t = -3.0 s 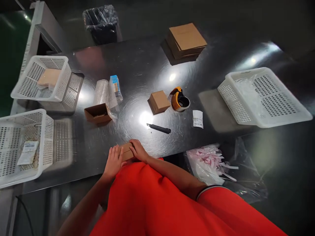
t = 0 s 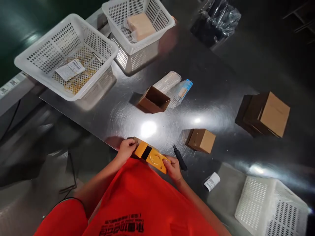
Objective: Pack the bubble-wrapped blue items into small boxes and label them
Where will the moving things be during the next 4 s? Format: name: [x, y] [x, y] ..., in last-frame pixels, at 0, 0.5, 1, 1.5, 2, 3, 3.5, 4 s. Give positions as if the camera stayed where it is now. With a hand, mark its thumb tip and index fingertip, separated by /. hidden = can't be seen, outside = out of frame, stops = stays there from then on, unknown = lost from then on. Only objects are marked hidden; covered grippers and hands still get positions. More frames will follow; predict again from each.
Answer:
small cardboard box: [135, 143] [133, 142] [134, 141] [136, 143] [133, 144] [148, 152] [139, 142] [199, 163]
yellow tape dispenser: [151, 157] [148, 155] [148, 153] [148, 153] [150, 154] [181, 172] [171, 161] hidden
left hand: [138, 142]/[135, 147] [129, 140]/[131, 143] [134, 140]/[135, 143] [134, 157]/[136, 140] [138, 156]/[142, 140] [146, 161]/[147, 144] [145, 154]/[150, 142] [185, 167]/[197, 147]
right hand: [163, 159]/[166, 167] [159, 157]/[166, 168] [157, 153]/[164, 164] [158, 153]/[165, 164] [159, 156]/[165, 166] [178, 168]/[180, 176] [168, 155]/[168, 156] unknown

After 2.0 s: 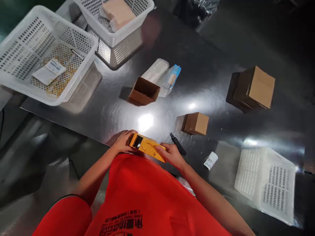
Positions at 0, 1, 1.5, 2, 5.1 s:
small cardboard box: [130, 140] [144, 145] [133, 136] [187, 143] [193, 112]
small cardboard box: [144, 92] [144, 92] [144, 92] [144, 92] [155, 139]
yellow tape dispenser: [148, 146] [176, 158] [165, 148] hidden [215, 140]
bubble-wrapped blue item: [170, 79] [170, 79] [170, 79] [170, 79] [199, 103]
left hand: [137, 151]/[138, 135] [146, 154]/[145, 137] [144, 147]/[147, 134] [182, 154]/[192, 131] [153, 129]/[148, 121]
right hand: [156, 147]/[164, 155] [177, 155]/[181, 162] [166, 144]/[167, 146] unknown

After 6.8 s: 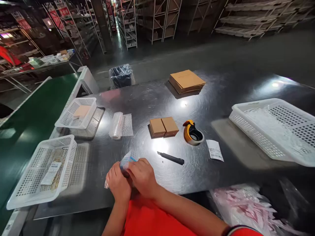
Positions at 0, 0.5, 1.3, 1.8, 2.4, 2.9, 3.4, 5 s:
small cardboard box: [141, 186] [143, 188] [138, 181] [136, 179] [134, 176] [135, 173] [135, 180] [143, 181]
bubble-wrapped blue item: [127, 163] [135, 178] [137, 174] [135, 175] [134, 173] [135, 171] [134, 178] [142, 185]
left hand: [122, 168]/[119, 163] [130, 182]/[132, 171] [129, 185]/[131, 173] [124, 186]/[130, 175] [131, 179]/[133, 178] [131, 182]/[132, 185] [134, 191]/[132, 189] [144, 191]/[139, 178]
right hand: [129, 166]/[128, 172] [142, 177]/[141, 170] [151, 179]/[151, 182] [144, 181]/[145, 183] [143, 176]/[143, 175] [139, 182]/[139, 187] [136, 190]/[142, 184] [145, 172]/[145, 177]

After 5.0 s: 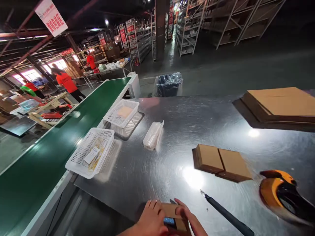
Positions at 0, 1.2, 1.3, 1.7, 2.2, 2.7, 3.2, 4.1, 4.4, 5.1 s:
small cardboard box: [172, 218] [161, 210] [162, 211] [164, 213] [157, 210] [150, 206] [148, 202] [151, 205] [155, 207] [159, 212]
yellow tape dispenser: [285, 199] [285, 199] [285, 197] [297, 208] [167, 211] [172, 220] [168, 219] [184, 227] [181, 225] [181, 223]
left hand: [171, 232]/[167, 210] [153, 216]/[160, 207] [153, 215]/[160, 206] [158, 222]/[161, 210] [160, 227]/[164, 218] [146, 201]/[150, 202] [145, 201]/[146, 208] [142, 196]/[143, 204] [146, 198]/[145, 204] [148, 205]/[148, 204]
right hand: [179, 210]/[176, 214] [275, 221]/[283, 216] [267, 205]/[279, 204] [292, 219]/[295, 223] [180, 216]/[187, 231] [181, 221]/outside [176, 219]/outside [191, 227]/outside [189, 225]/outside [188, 222]/outside

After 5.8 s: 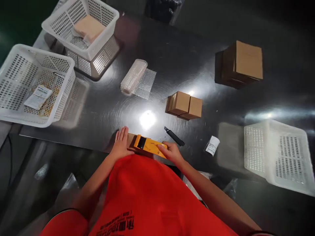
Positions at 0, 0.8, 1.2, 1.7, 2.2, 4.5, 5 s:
small cardboard box: [180, 104] [180, 104] [180, 104] [180, 104] [180, 104] hidden [142, 135]
small cardboard box: [132, 142] [129, 140] [116, 135] [116, 134] [157, 130] hidden [123, 132]
small cardboard box: [195, 108] [195, 108] [195, 108] [195, 108] [195, 108] hidden [156, 137]
yellow tape dispenser: [150, 146] [157, 149] [154, 146] [148, 141] [197, 115] [215, 122] [215, 122]
white printed label: [213, 145] [213, 145] [213, 145] [213, 145] [213, 145] [214, 145] [213, 154]
left hand: [133, 151]/[129, 129] [126, 145]/[131, 132] [130, 144]/[132, 133] [130, 144]/[133, 132] [157, 141]/[158, 120] unknown
right hand: [157, 145]/[163, 152] [162, 148]/[166, 153] [158, 147]/[160, 151] [148, 138]/[150, 139] [195, 114]/[195, 119] [215, 149]/[217, 147] [208, 155]/[214, 155]

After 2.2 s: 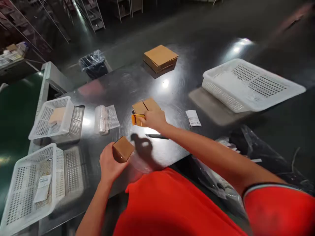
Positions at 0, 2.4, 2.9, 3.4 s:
small cardboard box: [139, 108] hidden [127, 158] [127, 158]
small cardboard box: [123, 149] hidden [114, 166] [114, 166]
small cardboard box: [152, 105] hidden [140, 150] [140, 150]
yellow tape dispenser: [139, 119] [175, 104] stops
white printed label: [193, 118] [193, 118] [199, 125] [150, 141]
right hand: [137, 120]/[143, 121] [195, 120]/[197, 117] [196, 129]/[201, 124] [151, 148]/[152, 141]

